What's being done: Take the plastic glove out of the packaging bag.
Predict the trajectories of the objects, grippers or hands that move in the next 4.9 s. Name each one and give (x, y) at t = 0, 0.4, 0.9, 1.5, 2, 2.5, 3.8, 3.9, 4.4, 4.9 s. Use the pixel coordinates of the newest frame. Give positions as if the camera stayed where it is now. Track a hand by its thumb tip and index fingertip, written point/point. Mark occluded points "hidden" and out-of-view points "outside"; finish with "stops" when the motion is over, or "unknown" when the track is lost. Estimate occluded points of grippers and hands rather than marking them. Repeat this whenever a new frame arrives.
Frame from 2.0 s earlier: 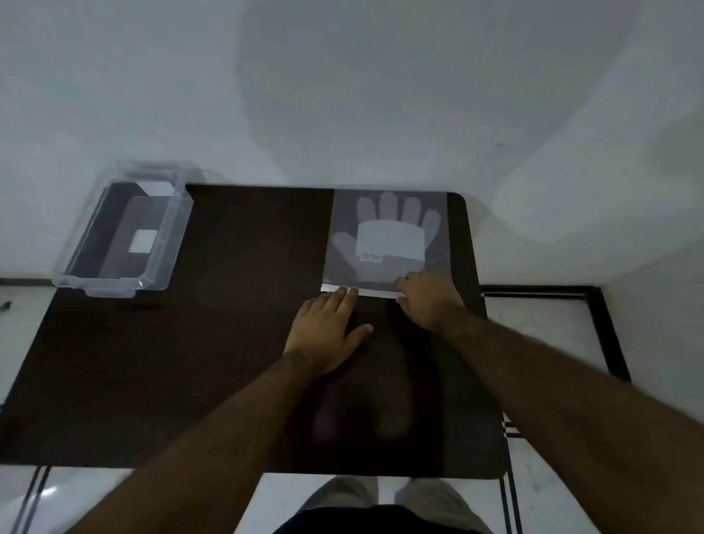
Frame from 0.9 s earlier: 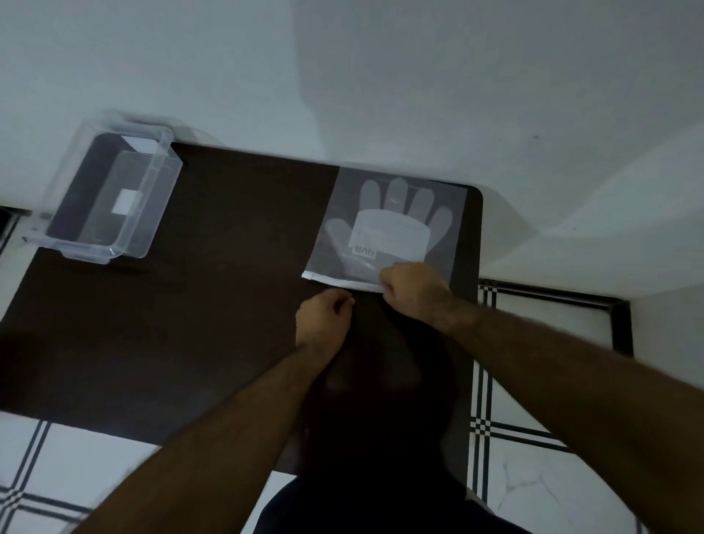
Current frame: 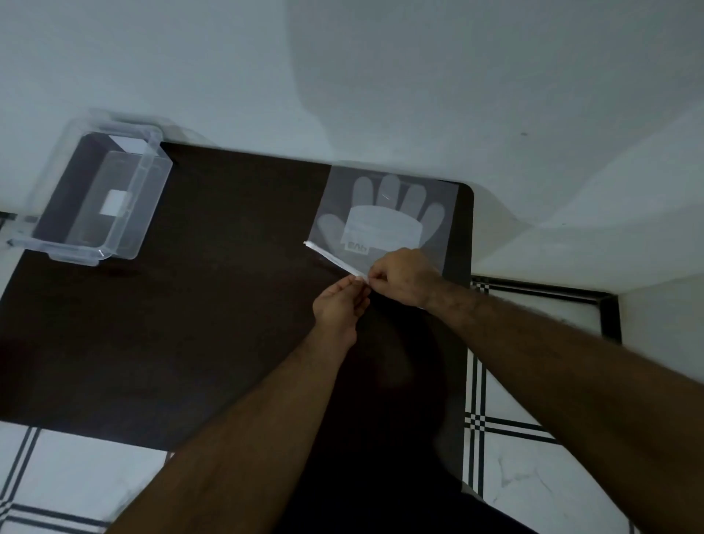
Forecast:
clear plastic glove: (382, 227) (382, 227) (382, 227) (382, 227) (383, 231) (381, 228) (368, 304) (365, 316) (349, 366) (340, 372)
left hand: (364, 284)/(365, 280) (365, 285)/(367, 281) (343, 285)/(333, 283) (363, 293)/(366, 289) (367, 281)/(366, 277) (371, 276)/(368, 277) (354, 361)/(354, 354) (348, 378)/(347, 375) (326, 438)/(325, 432) (316, 447)/(315, 434)
right hand: (367, 281)/(372, 282) (368, 282)/(371, 282) (375, 266)/(383, 268) (381, 262)/(385, 263) (381, 259)/(385, 261) (379, 256)/(386, 264) (374, 263)/(380, 239) (377, 266)/(380, 237) (369, 277)/(372, 253) (333, 383)/(337, 345)

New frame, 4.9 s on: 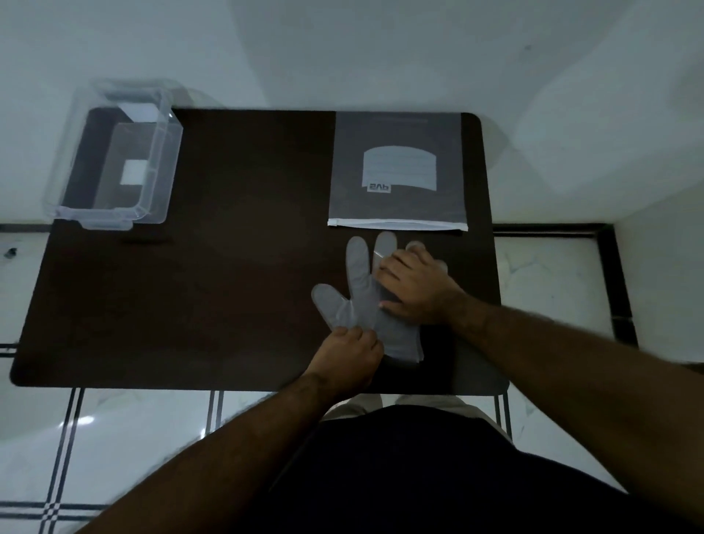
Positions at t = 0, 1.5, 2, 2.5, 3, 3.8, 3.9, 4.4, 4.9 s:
clear plastic glove: (382, 299) (381, 298) (384, 296) (394, 299) (394, 301) (401, 303) (401, 300) (431, 285) (481, 262)
clear plastic glove: hidden hidden hidden hidden hidden (388, 341) (395, 339) (393, 317) (390, 307)
left hand: (372, 366)/(368, 355) (330, 347)/(332, 343) (351, 341)/(353, 336) (355, 334)/(357, 331) (360, 339)/(360, 335) (372, 340)/(366, 308) (388, 352)/(389, 321) (396, 328)/(396, 316) (418, 243)/(406, 197)
right hand: (380, 304)/(376, 273) (346, 343)/(352, 341) (355, 331)/(355, 333) (363, 334)/(364, 334) (367, 335)/(368, 333) (403, 305)/(404, 302) (405, 300)/(408, 297) (437, 260)/(442, 261) (475, 223)/(480, 222)

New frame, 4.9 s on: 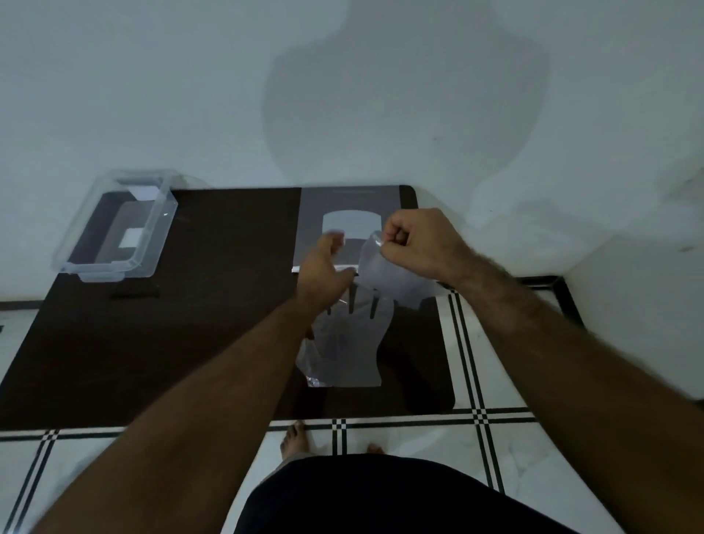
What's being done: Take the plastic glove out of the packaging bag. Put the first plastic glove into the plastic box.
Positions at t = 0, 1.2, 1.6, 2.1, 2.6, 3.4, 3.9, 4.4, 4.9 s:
clear plastic glove: (394, 275) (246, 211) (114, 169) (30, 115) (42, 161) (50, 155) (87, 185) (112, 220) (120, 228)
left hand: (355, 272)/(343, 237) (186, 169)/(190, 171) (54, 138)/(36, 138) outside outside outside (50, 223)/(54, 220) (79, 242)/(84, 237) (85, 258)/(97, 249)
right hand: (383, 245)/(387, 245) (251, 166)/(252, 158) (115, 134)/(115, 126) (30, 81)/(36, 79) (61, 145)/(62, 140) (63, 123)/(67, 123) (106, 210)/(114, 210) (129, 256)/(140, 244) (138, 256)/(143, 249)

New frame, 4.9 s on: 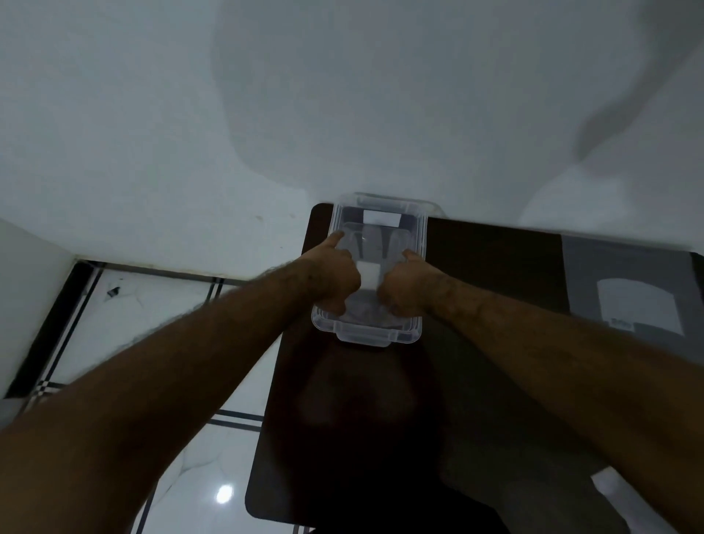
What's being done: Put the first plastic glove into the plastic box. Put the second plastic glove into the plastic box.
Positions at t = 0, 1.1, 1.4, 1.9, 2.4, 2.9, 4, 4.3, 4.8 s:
clear plastic glove: (632, 503) (632, 503) (632, 503) (632, 503) (632, 503) (670, 474) outside outside (625, 294)
left hand: (337, 308)/(339, 291) (340, 283)/(345, 276) (338, 296)/(342, 289) (350, 306)/(366, 298) (551, 460)/(548, 451) outside outside outside (630, 279)/(641, 216)
right hand: (393, 311)/(387, 297) (394, 303)/(390, 293) (394, 310)/(392, 288) (418, 305)/(398, 295) (617, 493)/(594, 471) outside outside outside outside

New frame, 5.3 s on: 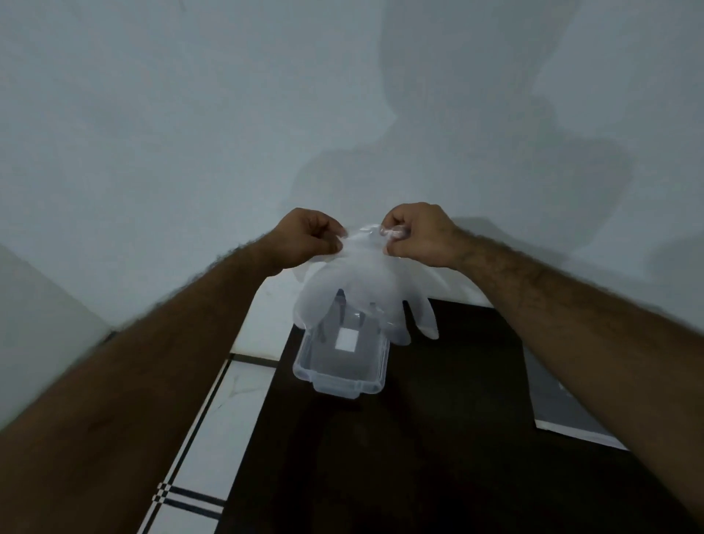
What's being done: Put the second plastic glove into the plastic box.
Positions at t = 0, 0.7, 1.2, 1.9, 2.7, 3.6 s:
clear plastic glove: (365, 281) (343, 212) (354, 281) (352, 327) (350, 334) (352, 337)
left hand: (333, 250)/(338, 238) (305, 205)/(311, 199) (317, 310)/(322, 309) (325, 345)/(324, 344) (321, 359)/(326, 359) (324, 326)/(325, 320)
right hand: (392, 252)/(387, 234) (369, 218)/(370, 209) (364, 314)/(369, 318) (368, 361)/(366, 355) (364, 369)/(364, 363) (365, 340)/(360, 327)

